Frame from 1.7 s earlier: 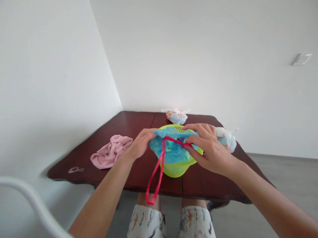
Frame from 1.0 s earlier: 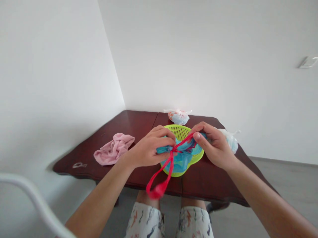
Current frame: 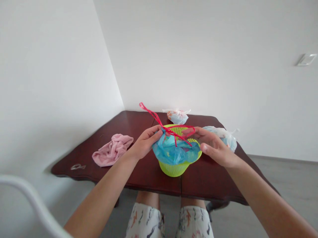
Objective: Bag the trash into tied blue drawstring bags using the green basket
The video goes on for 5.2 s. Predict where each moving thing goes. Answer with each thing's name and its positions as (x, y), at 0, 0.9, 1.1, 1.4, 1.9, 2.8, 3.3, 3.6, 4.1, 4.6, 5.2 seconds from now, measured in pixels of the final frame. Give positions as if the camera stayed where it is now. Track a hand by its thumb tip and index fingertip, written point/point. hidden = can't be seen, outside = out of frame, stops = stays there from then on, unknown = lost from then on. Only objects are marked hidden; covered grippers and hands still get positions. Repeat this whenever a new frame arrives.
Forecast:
blue trash bag with red drawstring: (174, 149) (174, 153) (174, 153) (178, 145) (178, 154) (181, 152) (176, 142) (175, 144) (181, 150) (179, 151) (175, 155)
left hand: (163, 131)/(164, 136) (175, 142)/(172, 140) (172, 139)/(169, 138) (161, 128)/(155, 129) (165, 136)/(162, 135) (168, 136)/(164, 138) (153, 125)/(150, 129) (147, 121)/(145, 126) (162, 145)/(160, 148) (168, 145)/(162, 140) (163, 166)/(154, 151)
right hand: (198, 148)/(184, 134) (177, 145)/(178, 148) (180, 140)/(183, 147) (198, 131)/(202, 137) (183, 137)/(183, 140) (199, 126)/(198, 134) (219, 123)/(221, 129) (213, 125)/(214, 127) (226, 125)/(227, 127) (198, 149)/(197, 135) (223, 141)/(231, 160)

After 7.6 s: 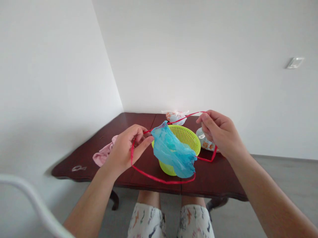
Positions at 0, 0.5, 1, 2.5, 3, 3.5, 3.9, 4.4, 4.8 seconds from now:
blue trash bag with red drawstring: (173, 151) (165, 162) (178, 139) (190, 144) (186, 150) (185, 152) (181, 151) (181, 150) (180, 155)
green plastic basket: (176, 153) (176, 153) (176, 153) (176, 153) (176, 153) (176, 153) (176, 153) (180, 155) (181, 157)
left hand: (151, 137)/(138, 144) (146, 152)/(140, 148) (153, 134)/(160, 130) (164, 131)/(176, 110) (176, 150)/(169, 149) (170, 157)/(168, 152) (165, 146)/(168, 142) (164, 136)/(166, 131) (156, 163)/(156, 152)
right hand: (199, 112)/(197, 124) (179, 147)/(177, 149) (184, 124)/(184, 120) (207, 148)/(199, 142) unknown

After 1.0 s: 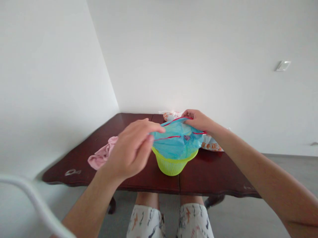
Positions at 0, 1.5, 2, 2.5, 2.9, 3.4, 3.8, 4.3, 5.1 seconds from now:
blue trash bag with red drawstring: (176, 139) (188, 144) (185, 149) (183, 152) (179, 151) (179, 150) (179, 155) (180, 153) (181, 157)
green plastic basket: (173, 154) (173, 154) (173, 154) (173, 154) (173, 154) (179, 155) (180, 157) stops
left hand: (153, 134)/(160, 130) (163, 132)/(175, 111) (174, 150)/(168, 149) (169, 158)/(167, 152) (164, 147)/(167, 143) (162, 137)/(164, 132) (155, 164)/(155, 152) (152, 162)/(152, 165) (147, 165)/(152, 164)
right hand: (182, 124)/(182, 120) (205, 148)/(197, 142) unknown

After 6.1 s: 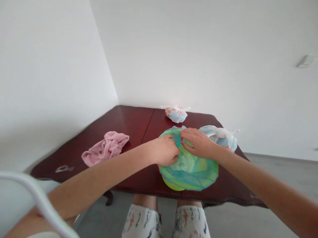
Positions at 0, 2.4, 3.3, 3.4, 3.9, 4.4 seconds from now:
blue trash bag with red drawstring: (188, 161) (185, 156) (185, 156) (185, 156) (183, 155) (189, 155)
knotted white plastic bag with orange print: (176, 114) (186, 154) (192, 155) stops
left hand: (178, 160)/(172, 160) (166, 164)/(164, 153) (156, 148)/(157, 153) (160, 152)/(158, 154) (150, 146)/(150, 147) (159, 154)/(156, 156)
right hand: (183, 143)/(182, 144) (183, 147)/(177, 146) (219, 143)/(217, 149) (214, 154)/(210, 162) (210, 157)/(204, 162) (222, 161)/(221, 167)

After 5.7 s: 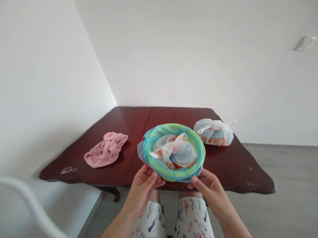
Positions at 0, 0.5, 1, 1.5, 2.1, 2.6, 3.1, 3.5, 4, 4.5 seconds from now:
blue trash bag with red drawstring: (173, 154) (176, 153) (178, 148) (179, 147) (179, 140) (177, 142) (175, 143) (177, 140) (179, 138) (174, 150)
left hand: (158, 173)/(157, 166) (153, 166)/(150, 182) (153, 147)/(146, 134) (152, 127)/(155, 127) (147, 128)/(151, 117) (136, 131)/(151, 120) (122, 120)/(130, 125) (128, 114)/(129, 116) (128, 112)/(131, 113) (142, 83)/(159, 120)
right hand: (190, 177)/(187, 178) (201, 164)/(205, 181) (208, 149)/(209, 157) (202, 130)/(200, 142) (207, 124)/(211, 125) (182, 122)/(188, 123) (204, 115)/(209, 118) (234, 96)/(240, 113) (227, 117)/(223, 103) (181, 128)/(180, 117)

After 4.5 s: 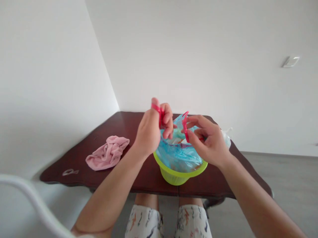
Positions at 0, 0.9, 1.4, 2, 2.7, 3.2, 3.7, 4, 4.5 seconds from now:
blue trash bag with red drawstring: (179, 147) (182, 153) (180, 158) (175, 153) (184, 158) (181, 150) (186, 151) (186, 152) hidden
left hand: (158, 94)/(167, 123) (200, 169)/(191, 153) (192, 141)/(185, 144) (172, 109)/(186, 124) (184, 146)/(198, 121) (150, 132)/(169, 138) (184, 163)/(181, 138) (181, 153)/(186, 145) unknown
right hand: (184, 131)/(183, 121) (179, 145)/(187, 157) (177, 147)/(171, 140) (181, 147)/(177, 147) (177, 134)/(175, 140) (211, 116)/(208, 130) (202, 130)/(196, 136) (217, 150)/(212, 144) (225, 180)/(217, 178)

